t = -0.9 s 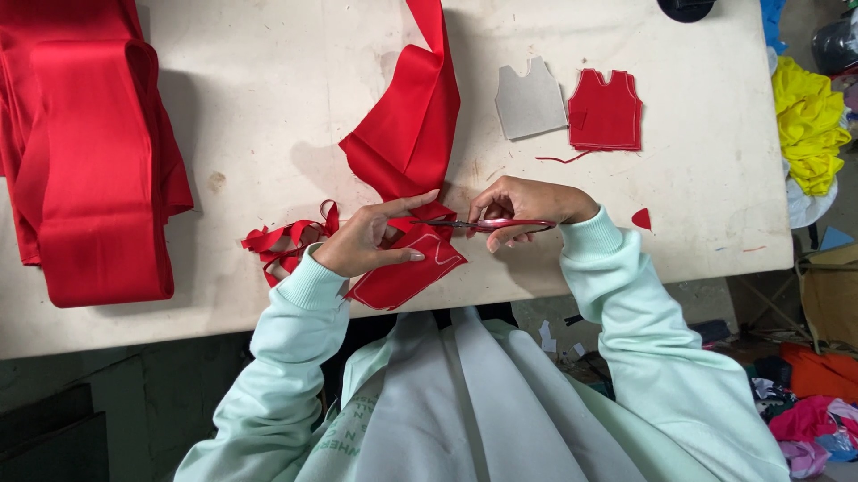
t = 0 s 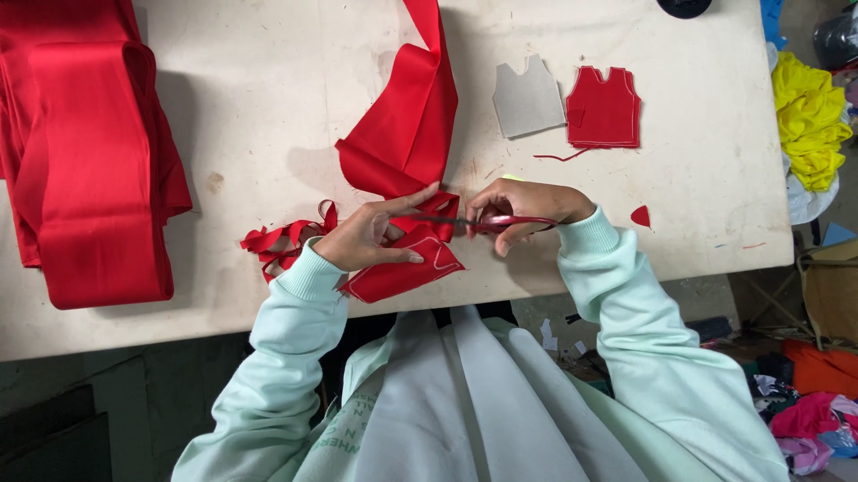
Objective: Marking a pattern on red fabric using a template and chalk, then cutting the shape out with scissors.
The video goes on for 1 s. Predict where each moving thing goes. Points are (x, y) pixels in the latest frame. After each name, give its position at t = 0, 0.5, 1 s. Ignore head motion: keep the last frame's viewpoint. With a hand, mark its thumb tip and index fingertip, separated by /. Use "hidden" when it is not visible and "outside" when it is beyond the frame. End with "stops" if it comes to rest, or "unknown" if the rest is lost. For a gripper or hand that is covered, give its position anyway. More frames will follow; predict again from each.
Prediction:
red-handled scissors: (475, 222) (460, 162) (462, 77)
chalk-marked red fabric piece: (404, 268) (405, 270) (374, 258)
left hand: (420, 263)/(439, 188) (424, 264)/(449, 197) (387, 237)/(405, 187)
right hand: (494, 255)/(473, 236) (436, 180)/(446, 172) (417, 109)/(466, 89)

